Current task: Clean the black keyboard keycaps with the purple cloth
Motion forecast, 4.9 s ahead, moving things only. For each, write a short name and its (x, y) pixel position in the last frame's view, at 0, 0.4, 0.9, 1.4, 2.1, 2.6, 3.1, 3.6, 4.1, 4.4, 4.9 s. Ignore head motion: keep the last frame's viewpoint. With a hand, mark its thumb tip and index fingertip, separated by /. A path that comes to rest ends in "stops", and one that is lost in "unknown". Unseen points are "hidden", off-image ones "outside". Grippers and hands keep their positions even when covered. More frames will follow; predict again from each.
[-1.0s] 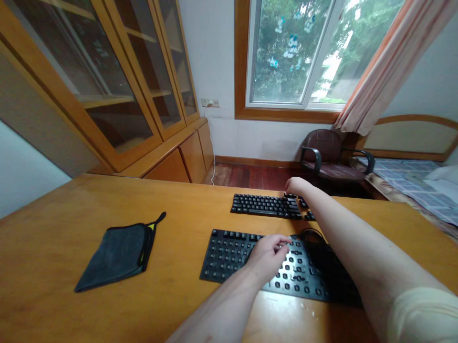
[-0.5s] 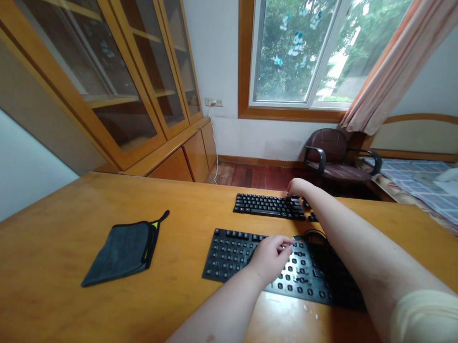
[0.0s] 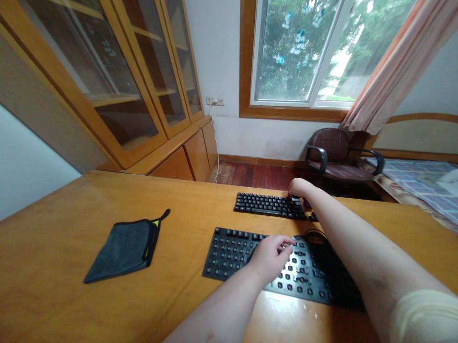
purple cloth: hidden (309, 230) (311, 267) (286, 244) (286, 242) (280, 243) (281, 247) (283, 247) (284, 249) (285, 250) (283, 245)
black keycap: hidden (283, 204) (283, 236) (275, 231) stops
left hand: (290, 249)/(295, 245) (285, 241)/(280, 222) (287, 243)/(289, 230) (280, 235)/(277, 224) (280, 235)/(276, 227) (275, 231)/(274, 224) (277, 232)/(274, 228) (278, 233)/(274, 229) (279, 233)/(276, 230) (279, 234)/(276, 230) (279, 234)/(277, 226)
right hand: (288, 196)/(290, 195) (283, 206)/(282, 205) (285, 239)/(283, 236) (287, 239)/(281, 226) (288, 227)/(288, 227) (281, 236)/(276, 224) (280, 236)/(276, 224) (281, 235)/(277, 226) (281, 236)/(278, 228) (283, 232)/(281, 232) (284, 230)/(282, 225)

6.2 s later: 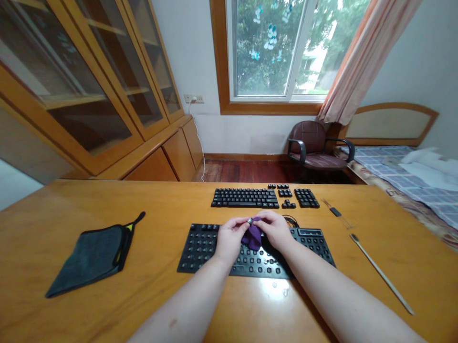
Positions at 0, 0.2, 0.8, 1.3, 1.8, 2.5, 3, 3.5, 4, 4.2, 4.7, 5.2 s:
purple cloth: (252, 236) (251, 236) (255, 238) (254, 237) (255, 237) (261, 233) (258, 238) (272, 239) (280, 241) (280, 241) (275, 243) (276, 243)
black keycap: (250, 221) (250, 220) (249, 222) (246, 228) (245, 229) (245, 221) (249, 221) (259, 224) (261, 229) stops
left hand: (249, 223)/(249, 219) (248, 223)/(249, 219) (250, 227)/(249, 218) (246, 229)/(250, 224) (247, 230)/(251, 225) (246, 224)/(248, 216) (247, 225)/(247, 213) (250, 232)/(255, 225) (252, 234)/(258, 228) (252, 234)/(258, 228) (253, 234)/(258, 228) (256, 239)/(263, 231)
right hand: (254, 222)/(253, 220) (253, 224)/(251, 219) (252, 223)/(252, 221) (249, 228)/(253, 223) (249, 229)/(257, 225) (259, 217)/(260, 218) (252, 225)/(248, 218) (260, 223)/(261, 222) (264, 227)/(265, 227) (263, 229)/(264, 228) (264, 233)/(265, 229) (264, 233)/(265, 229)

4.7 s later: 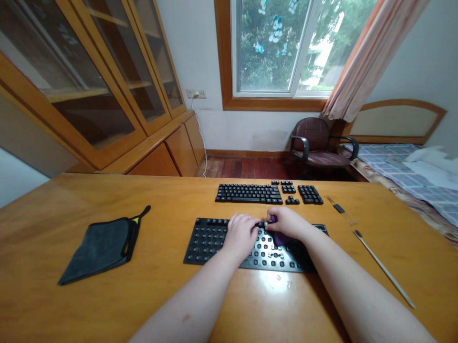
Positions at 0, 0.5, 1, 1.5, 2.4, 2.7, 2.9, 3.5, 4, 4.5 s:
purple cloth: (279, 237) (279, 237) (279, 237) (284, 228) (279, 213) (278, 208) (277, 206) (277, 240) (271, 232) (271, 234)
black keycap: (273, 183) (273, 183) (273, 183) (273, 183) (273, 182) (265, 187) (259, 192) (257, 204) (255, 217) (254, 216)
left hand: (257, 229)/(262, 223) (260, 233)/(267, 226) (260, 232)/(266, 226) (261, 232)/(266, 223) (260, 232)/(267, 224) (261, 232)/(266, 224) (257, 226)/(259, 212) (260, 227)/(263, 217) (255, 220)/(258, 214) (253, 219)/(256, 213)
right hand: (268, 228)/(269, 224) (268, 228)/(268, 224) (268, 228)/(268, 224) (272, 212)/(273, 211) (274, 185)/(273, 182) unknown

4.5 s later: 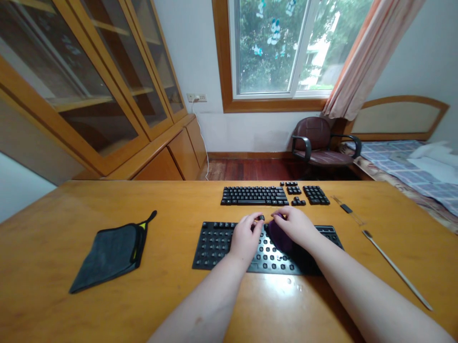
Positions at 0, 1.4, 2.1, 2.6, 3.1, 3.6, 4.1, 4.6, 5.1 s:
purple cloth: (280, 236) (271, 232) stops
right hand: (276, 217)/(274, 220) (270, 216)/(267, 217) (266, 222)/(262, 215) (268, 221)/(268, 220) (269, 220)/(268, 220) (267, 219)/(265, 219) (268, 217)/(265, 217) (267, 219)/(262, 215) (268, 220)/(267, 220)

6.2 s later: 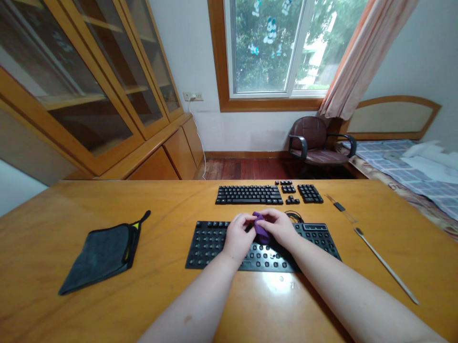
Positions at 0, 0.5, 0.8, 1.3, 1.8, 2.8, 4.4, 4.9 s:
purple cloth: (261, 230) (261, 229) (263, 232) (277, 236) (287, 230) (288, 236) hidden hidden
black keycap: (253, 222) (255, 222) (255, 222) (254, 217) (273, 207) (270, 224) stops
left hand: (257, 225)/(257, 220) (258, 226)/(258, 222) (258, 225)/(259, 221) (253, 221)/(254, 210) (259, 226)/(263, 219) (262, 228)/(268, 228) stops
right hand: (257, 223)/(256, 217) (258, 223)/(261, 219) (260, 219)/(263, 218) (269, 216)/(267, 212) (274, 212)/(273, 208) (273, 226)/(272, 225) (284, 191)/(286, 192) (278, 184)/(276, 181)

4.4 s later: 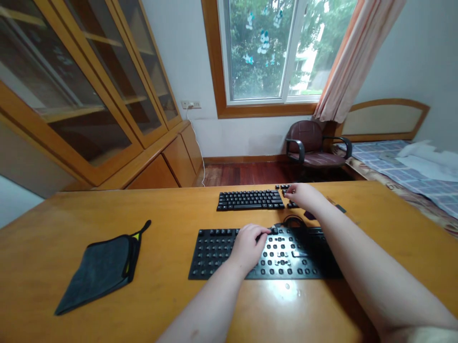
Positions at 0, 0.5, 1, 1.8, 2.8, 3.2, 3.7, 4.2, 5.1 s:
purple cloth: hidden hidden hidden (273, 240) (266, 228) (263, 227) (267, 229) (258, 223) (260, 224)
black keycap: (278, 187) (276, 185) (275, 179) (264, 223) (254, 222) (254, 221) (261, 224) stops
left hand: (265, 235)/(271, 234) (264, 235)/(271, 234) (265, 236)/(271, 235) (262, 232)/(267, 221) (255, 225)/(255, 219) (255, 226)/(254, 219) (260, 229)/(259, 222) stops
right hand: (285, 194)/(287, 196) (278, 188)/(276, 185) (275, 183)/(275, 182) (264, 227)/(263, 226) (275, 220)/(269, 215) (266, 223)/(265, 220) (269, 217)/(272, 219) (263, 224)/(259, 220) (262, 230)/(261, 224)

